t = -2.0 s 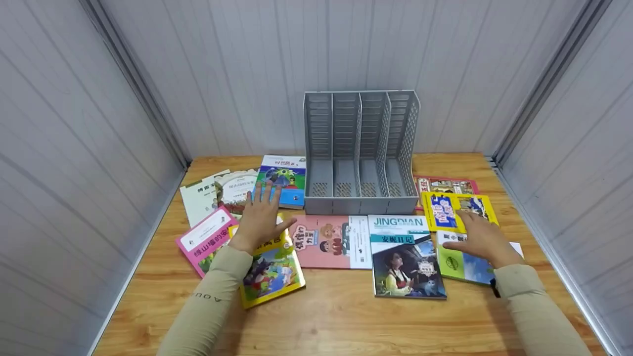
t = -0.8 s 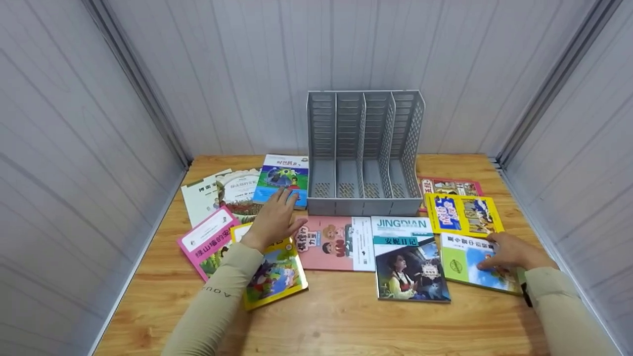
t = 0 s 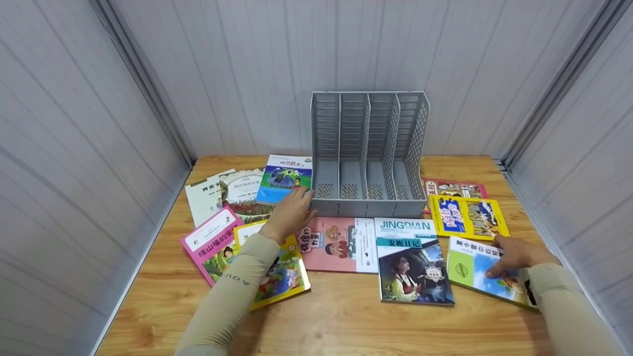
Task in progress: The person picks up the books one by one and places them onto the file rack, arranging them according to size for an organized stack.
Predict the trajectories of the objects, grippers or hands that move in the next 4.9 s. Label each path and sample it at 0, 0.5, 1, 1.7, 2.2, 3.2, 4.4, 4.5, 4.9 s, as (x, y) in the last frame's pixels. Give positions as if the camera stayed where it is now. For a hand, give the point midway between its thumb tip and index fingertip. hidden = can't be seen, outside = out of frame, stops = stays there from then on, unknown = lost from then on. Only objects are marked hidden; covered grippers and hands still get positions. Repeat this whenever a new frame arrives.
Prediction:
green and white book with blue sky picture: (490, 270) (490, 270) (491, 268) (492, 257) (492, 250) (483, 208) (450, 187) (447, 186) (432, 186)
left hand: (312, 199) (324, 198) (324, 202) (327, 201) (327, 201) (326, 201) (326, 201) (327, 200) (333, 197)
right hand: (485, 255) (487, 260) (489, 253) (491, 246) (487, 243) (486, 207) (452, 182) (448, 182) (434, 182)

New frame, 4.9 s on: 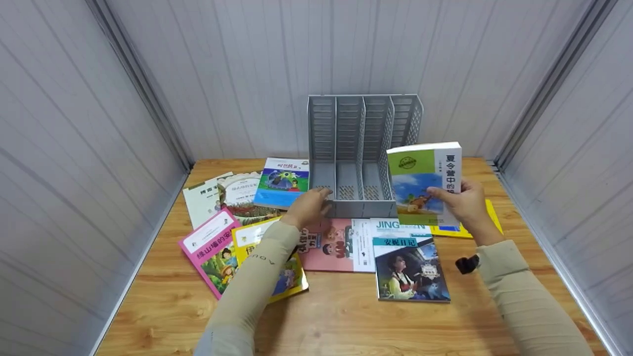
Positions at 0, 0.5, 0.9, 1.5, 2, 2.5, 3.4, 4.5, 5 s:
green and white book with blue sky picture: (425, 186) (409, 190) (396, 194) (376, 204) (368, 210) (364, 209) (332, 176) (316, 153) (317, 150)
left hand: (329, 198) (332, 187) (339, 178) (354, 178) (356, 189) (354, 192) (317, 161) (301, 144) (307, 145)
right hand: (427, 182) (411, 186) (398, 191) (379, 201) (368, 207) (365, 208) (382, 194) (380, 200) (380, 202)

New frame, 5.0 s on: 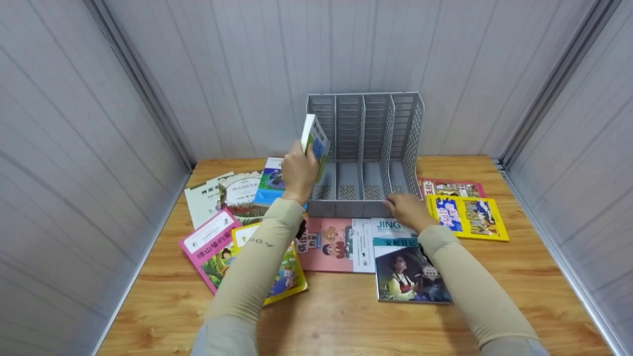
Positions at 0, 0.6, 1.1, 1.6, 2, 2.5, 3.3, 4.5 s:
left hand: (306, 145) (310, 156) (311, 159) (310, 159) (308, 158) (308, 154) (304, 147) (325, 202)
right hand: (381, 201) (380, 201) (381, 201) (380, 201) (380, 201) (380, 202) (417, 183) (446, 218)

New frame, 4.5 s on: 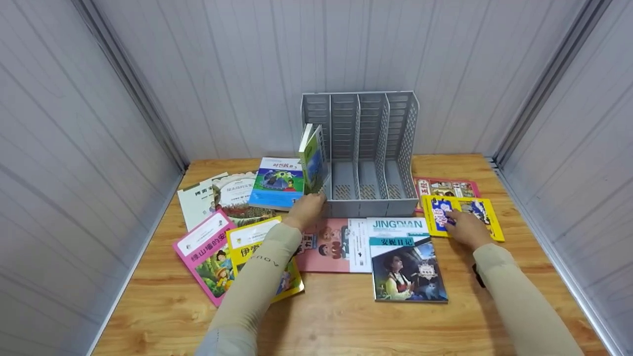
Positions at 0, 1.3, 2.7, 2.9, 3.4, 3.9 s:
yellow book with blue title panel: (463, 218) (467, 241) (474, 242) (476, 237) (474, 226) (463, 207)
right hand: (442, 217) (449, 233) (455, 225) (459, 221) (459, 215) (453, 197)

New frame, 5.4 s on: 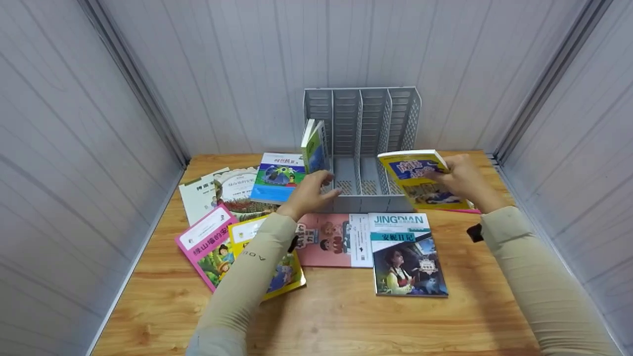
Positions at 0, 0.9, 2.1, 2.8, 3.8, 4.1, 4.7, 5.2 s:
yellow book with blue title panel: (423, 180) (388, 204) (362, 185) (320, 158) (314, 155) (317, 159) (324, 159) (324, 147)
left hand: (336, 183) (366, 187) (347, 180) (302, 153) (300, 155) (308, 159) (317, 160) (317, 145)
right hand: (420, 170) (381, 196) (380, 173) (392, 181) (382, 197) stops

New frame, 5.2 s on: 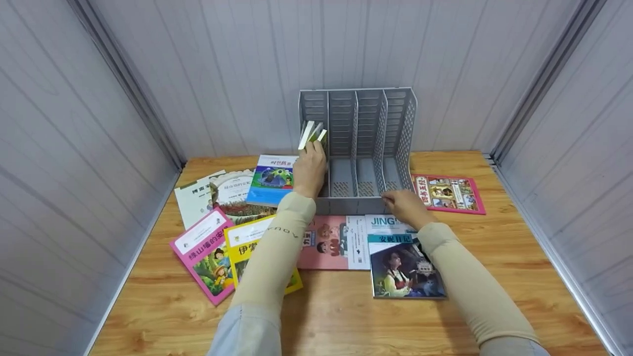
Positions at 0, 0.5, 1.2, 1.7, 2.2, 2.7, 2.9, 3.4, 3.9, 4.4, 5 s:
red-pink book with ornate illustrated cover: (448, 194) (448, 194) (448, 194) (448, 194) (448, 194) (448, 195) (449, 198) (455, 208) (461, 222) (459, 226) (456, 230)
left hand: (313, 146) (311, 141) (313, 148) (314, 162) (325, 192) (323, 199) (323, 200) (322, 205) stops
right hand: (378, 198) (378, 198) (378, 197) (412, 182) (434, 202) (440, 207) (440, 210) (442, 221) (440, 226) (461, 222) (462, 229)

